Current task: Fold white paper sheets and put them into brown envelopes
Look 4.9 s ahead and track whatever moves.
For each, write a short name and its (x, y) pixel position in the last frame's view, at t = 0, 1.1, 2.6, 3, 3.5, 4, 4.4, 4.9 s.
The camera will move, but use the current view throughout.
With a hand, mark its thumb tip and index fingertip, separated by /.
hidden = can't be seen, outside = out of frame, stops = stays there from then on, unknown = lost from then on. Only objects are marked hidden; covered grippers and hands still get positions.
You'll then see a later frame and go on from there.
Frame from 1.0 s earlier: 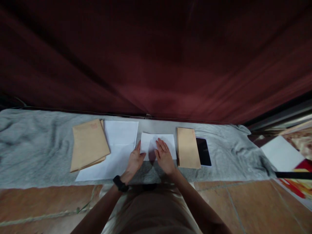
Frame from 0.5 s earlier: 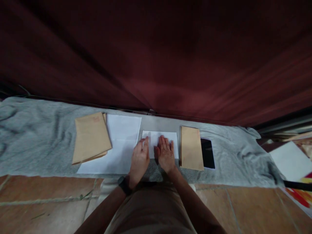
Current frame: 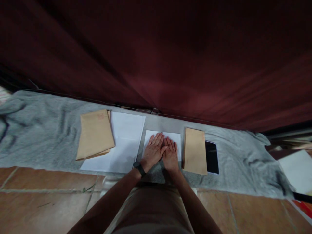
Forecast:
left hand: (165, 147)/(164, 136) (151, 148)/(150, 137) (163, 145)/(163, 136) (161, 142)/(162, 133) (162, 143)/(164, 134) (161, 147)/(163, 138) (160, 157)/(162, 147) (161, 158)/(164, 148)
right hand: (165, 149)/(164, 139) (164, 144)/(169, 134) (164, 146)/(163, 136) (165, 142)/(168, 134) (165, 146)/(166, 137) (165, 152)/(165, 142) (164, 151)/(164, 141) (165, 141)/(165, 132)

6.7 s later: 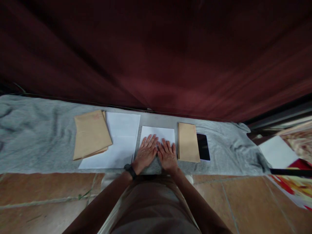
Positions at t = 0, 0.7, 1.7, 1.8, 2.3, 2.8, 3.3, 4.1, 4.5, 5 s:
folded white paper sheet: (157, 140) (158, 140) (158, 139) (157, 139) (156, 137) (155, 135) (145, 125) (156, 134) (156, 128) (164, 148)
left hand: (155, 149)/(158, 140) (148, 140)/(148, 131) (148, 149)/(144, 143) (149, 149)/(146, 145) (144, 144)/(139, 143) (150, 145)/(147, 147) (142, 137)/(137, 142) (146, 137)/(140, 140) (144, 134)/(142, 139) (148, 155)/(155, 154)
right hand: (159, 152)/(158, 143) (160, 162)/(158, 152) (160, 162)/(158, 152) (160, 161)/(158, 152) (163, 156)/(162, 147) (162, 155)/(159, 147) (170, 144)/(169, 136) (175, 140)/(173, 136) (175, 139)/(176, 134) (178, 142)/(176, 138)

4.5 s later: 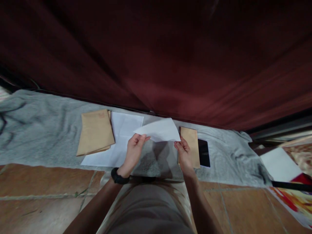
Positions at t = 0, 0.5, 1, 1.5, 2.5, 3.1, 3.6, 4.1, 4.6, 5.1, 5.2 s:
folded white paper sheet: (159, 130) (165, 151) (159, 148) (159, 148) (159, 148) (158, 149) (159, 146) (159, 144) (160, 142) stops
left hand: (147, 135)/(145, 140) (150, 157)/(156, 156) (144, 157)/(154, 157) (145, 165)/(156, 158) (147, 166)/(156, 159) (144, 166)/(152, 162) (147, 154)/(148, 156) (147, 147)/(147, 151) (150, 141)/(146, 143) (149, 141)/(149, 146) (149, 141)/(148, 145)
right hand: (177, 143)/(178, 138) (180, 146)/(178, 142) (169, 153)/(169, 147) (151, 151)/(148, 144) (156, 165)/(154, 154) (166, 170)/(160, 163) (169, 160)/(165, 156) (170, 151)/(169, 152) (169, 146)/(171, 144) (170, 142)/(172, 141) (170, 141)/(172, 140)

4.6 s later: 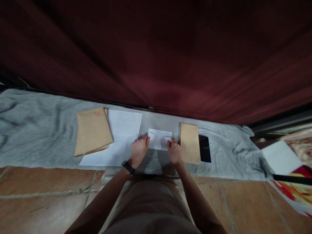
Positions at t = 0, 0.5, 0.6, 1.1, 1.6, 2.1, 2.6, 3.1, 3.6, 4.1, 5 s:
left hand: (149, 138)/(146, 141) (148, 138)/(148, 144) (148, 139)/(147, 143) (149, 137)/(146, 140) (148, 136)/(145, 139) (151, 137)/(150, 135) (157, 141)/(157, 131) (155, 142)/(158, 133) (154, 142)/(152, 132) (157, 150)/(159, 140) (158, 151)/(159, 141)
right hand: (169, 143)/(171, 140) (169, 138)/(172, 138) (170, 138)/(172, 137) (170, 137)/(172, 136) (158, 143)/(159, 135) (157, 144)/(160, 135) (161, 144)/(163, 136) (157, 141)/(157, 132) (162, 142)/(166, 133) (164, 143)/(169, 134) (164, 143)/(169, 134)

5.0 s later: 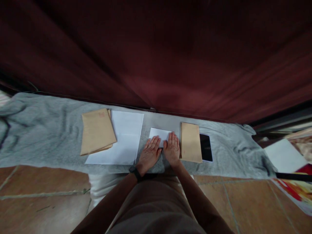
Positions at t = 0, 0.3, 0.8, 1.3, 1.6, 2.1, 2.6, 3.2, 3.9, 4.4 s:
left hand: (160, 150)/(160, 140) (158, 151)/(161, 141) (152, 144)/(151, 134) (154, 140)/(153, 137) (154, 141)/(153, 140) (154, 138)/(153, 139) (151, 137)/(150, 134) (158, 143)/(157, 133) (156, 142)/(157, 133) (161, 148)/(162, 138)
right hand: (166, 142)/(171, 134) (158, 145)/(158, 136) (163, 148)/(166, 138) (162, 148)/(165, 138) (157, 149)/(155, 139) (158, 150)/(156, 140) (160, 145)/(164, 136) (164, 145)/(170, 136) (162, 141)/(166, 133) (165, 142)/(171, 134)

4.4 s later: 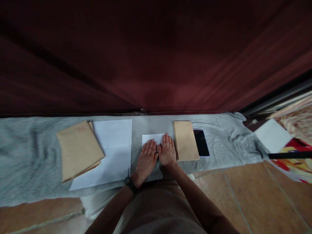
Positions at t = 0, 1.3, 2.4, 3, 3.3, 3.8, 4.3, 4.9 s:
folded white paper sheet: (155, 144) (151, 133) (154, 144) (154, 145) (155, 144) (151, 144) (153, 146) (154, 145)
left hand: (155, 153)/(155, 142) (146, 140)/(148, 139) (143, 149)/(143, 145) (159, 149)/(159, 140) (152, 146)/(150, 136) (149, 138)/(147, 133) (146, 137)/(147, 138) (154, 152)/(151, 140)
right hand: (159, 146)/(164, 136) (166, 141)/(160, 140) (156, 149)/(155, 140) (158, 150)/(158, 140) (158, 149)/(161, 138) (158, 149)/(162, 138) (160, 148)/(161, 138) (158, 150)/(159, 139)

